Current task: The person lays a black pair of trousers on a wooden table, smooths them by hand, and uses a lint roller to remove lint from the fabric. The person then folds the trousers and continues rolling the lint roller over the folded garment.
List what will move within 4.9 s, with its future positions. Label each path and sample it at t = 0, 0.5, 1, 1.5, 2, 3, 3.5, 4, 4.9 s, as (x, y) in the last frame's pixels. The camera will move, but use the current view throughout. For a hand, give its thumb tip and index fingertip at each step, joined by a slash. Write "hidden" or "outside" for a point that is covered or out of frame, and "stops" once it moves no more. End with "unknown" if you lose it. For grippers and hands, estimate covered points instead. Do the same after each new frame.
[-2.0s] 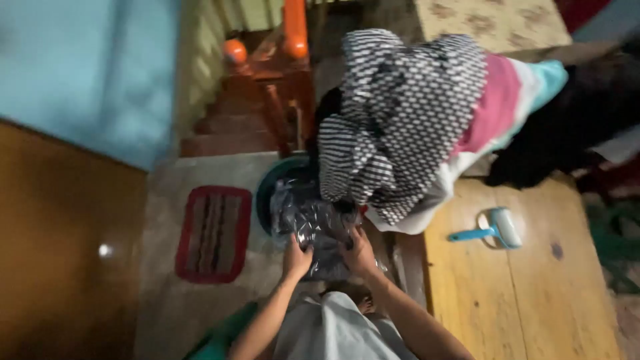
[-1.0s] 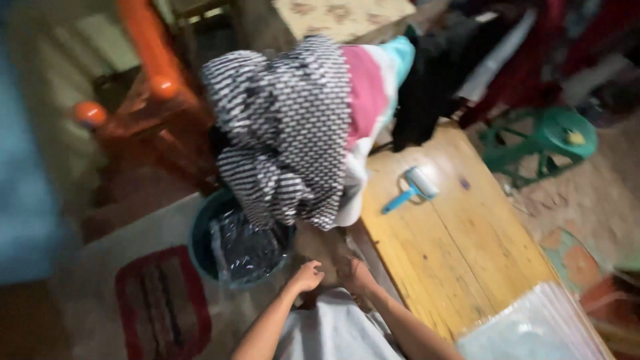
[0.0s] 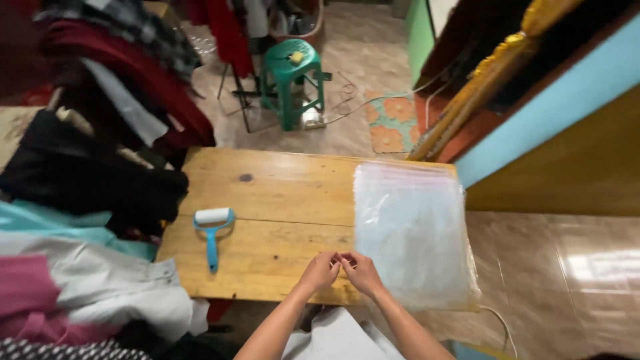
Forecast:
stack of clear plastic bags: (412, 235) (414, 231) (408, 229) (403, 231) (411, 226) (409, 229) (411, 229) (392, 225) (392, 225)
left hand: (337, 264)/(341, 261) (362, 276)/(369, 263) (360, 274)/(359, 246) (363, 268)/(344, 240) (366, 265)/(355, 239) (369, 226)/(360, 201) (371, 244)/(361, 218) (336, 247)/(327, 225) (206, 248)/(216, 243)
right hand: (342, 261)/(338, 256) (381, 260)/(380, 255) (376, 263)/(377, 256) (448, 282)/(473, 280) (446, 276)/(463, 276) (435, 237)/(452, 222) (436, 232)/(452, 218) (380, 227)/(389, 210) (227, 244)/(227, 235)

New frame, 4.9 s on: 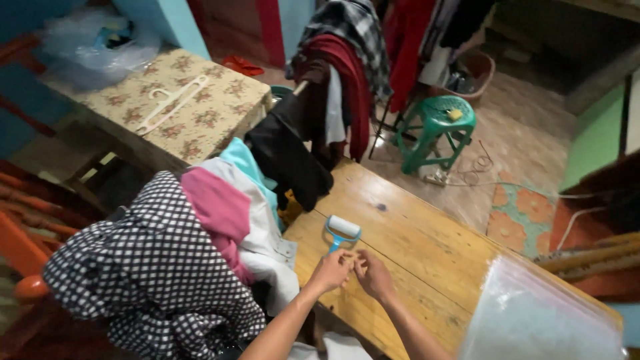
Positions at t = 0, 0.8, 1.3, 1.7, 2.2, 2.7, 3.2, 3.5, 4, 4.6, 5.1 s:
blue lint roller: (339, 238) (386, 241) (526, 335) (526, 344) stops
black trousers: (288, 155) (288, 155) (288, 155) (288, 155) (288, 155) (291, 148) (317, 146) (324, 175) (308, 183) (381, 271) (382, 291)
left hand: (348, 259)/(353, 258) (354, 258)/(356, 248) (427, 309)/(432, 301) (419, 303)/(422, 296) (346, 219)/(342, 214) (292, 189)/(278, 176) (296, 176)/(287, 165) (290, 174)/(289, 167) (293, 169)/(287, 162) (420, 306)/(408, 270) (395, 303)/(408, 309)
right hand: (355, 262)/(356, 253) (366, 266)/(370, 253) (486, 338)/(496, 332) (480, 319)/(478, 321) (349, 215)/(348, 207) (291, 144)/(288, 139) (352, 135)/(344, 141) (412, 195)/(406, 199) (414, 300)/(427, 307) (439, 247)/(417, 245) (435, 279)/(432, 272)

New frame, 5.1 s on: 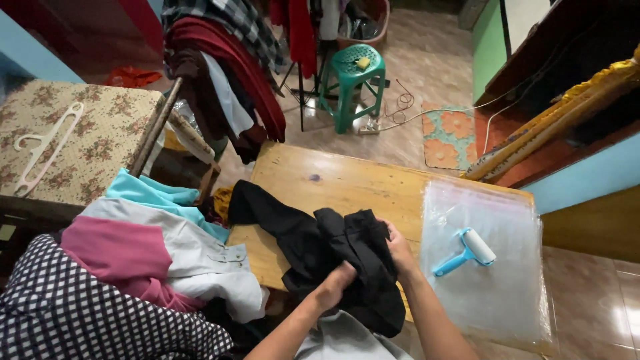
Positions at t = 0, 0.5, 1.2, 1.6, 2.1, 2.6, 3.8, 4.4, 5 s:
black trousers: (340, 255) (344, 259) (348, 245) (346, 324) (343, 210) (336, 209) (337, 215) stops
left hand: (346, 264)/(361, 265) (337, 246)/(340, 240) (269, 217)/(262, 231) (175, 332)/(191, 301) (288, 172)/(277, 155) (294, 292)/(283, 277) (319, 320)/(290, 296) (306, 272)/(306, 266) (313, 268)/(299, 263)
right hand: (371, 230)/(369, 224) (376, 228)/(373, 226) (439, 251)/(450, 258) (476, 303)/(475, 282) (405, 196)/(407, 190) (361, 293)/(367, 291) (322, 285)/(322, 289) (325, 286)/(323, 289) (339, 266)/(336, 269)

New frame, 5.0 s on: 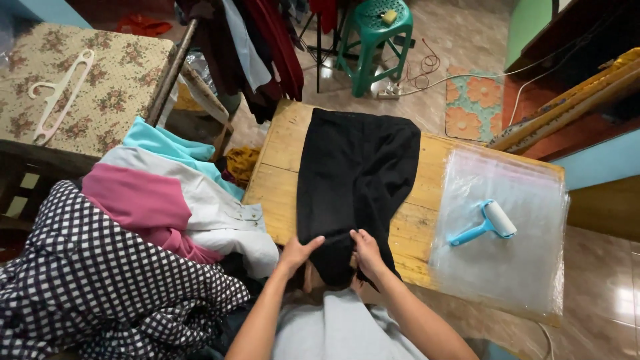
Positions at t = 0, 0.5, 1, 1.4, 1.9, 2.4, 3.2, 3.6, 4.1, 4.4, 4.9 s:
black trousers: (355, 185) (350, 185) (347, 185) (349, 186) (351, 187) (356, 188) (361, 190) (361, 192) (358, 193) (358, 195) (364, 194)
left hand: (327, 233)/(313, 228) (277, 228)/(265, 218) (369, 244)/(356, 237) (367, 235)/(360, 235) (382, 242)/(374, 243) (376, 247)/(361, 231) (364, 233)/(361, 243) (363, 233)/(362, 244) (366, 272)/(349, 260) (315, 208)/(313, 201) (279, 197)/(272, 195)
right hand: (351, 233)/(348, 236) (341, 258)/(340, 259) (383, 236)/(385, 233) (395, 240)/(393, 238) (389, 243)/(390, 240) (423, 240)/(421, 242) (438, 253)/(432, 253) (444, 253)/(435, 250) (449, 258)/(446, 265) (427, 236)/(432, 234) (443, 231)/(448, 235)

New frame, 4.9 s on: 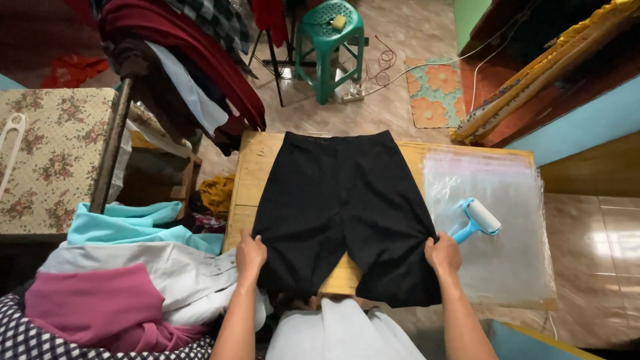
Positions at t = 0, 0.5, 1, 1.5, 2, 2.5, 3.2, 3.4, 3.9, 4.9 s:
left hand: (258, 237)/(251, 236) (265, 212)/(258, 212) (277, 187)/(271, 187) (296, 174)/(288, 159) (339, 187)/(345, 171) (345, 168)/(346, 153) (350, 161)/(348, 153) (349, 162)/(347, 152) (310, 162)/(301, 162) (297, 150)/(296, 151)
right hand: (429, 239)/(435, 240) (426, 217)/(430, 219) (407, 197)/(416, 195) (403, 185)/(410, 174) (347, 181)/(355, 166) (358, 173)/(359, 176) (356, 172)/(359, 174) (353, 173)/(359, 174) stops

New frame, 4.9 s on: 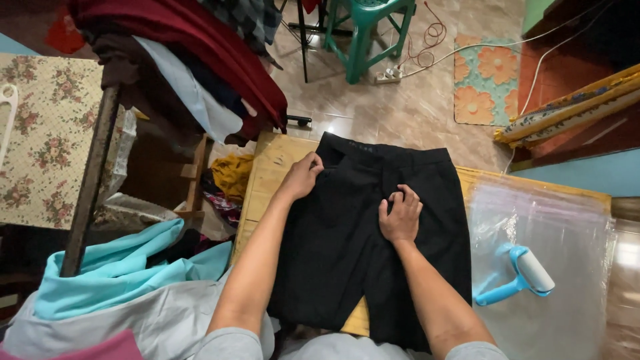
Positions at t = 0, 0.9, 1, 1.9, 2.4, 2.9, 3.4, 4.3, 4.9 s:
left hand: (323, 167)/(322, 168) (365, 204)/(365, 187) (387, 227)/(387, 201) (410, 250)/(394, 208) (408, 248)/(391, 207) (406, 247)/(390, 205) (407, 247)/(391, 205) (370, 206)/(363, 177) (368, 217)/(366, 190)
right hand: (384, 202)/(393, 203) (384, 203)/(392, 200) (390, 203)/(394, 199) (432, 195)/(425, 192) (415, 214)/(413, 208) (452, 180)/(450, 178) (430, 186)/(434, 193) (401, 209)/(416, 186) (388, 212)/(398, 189)

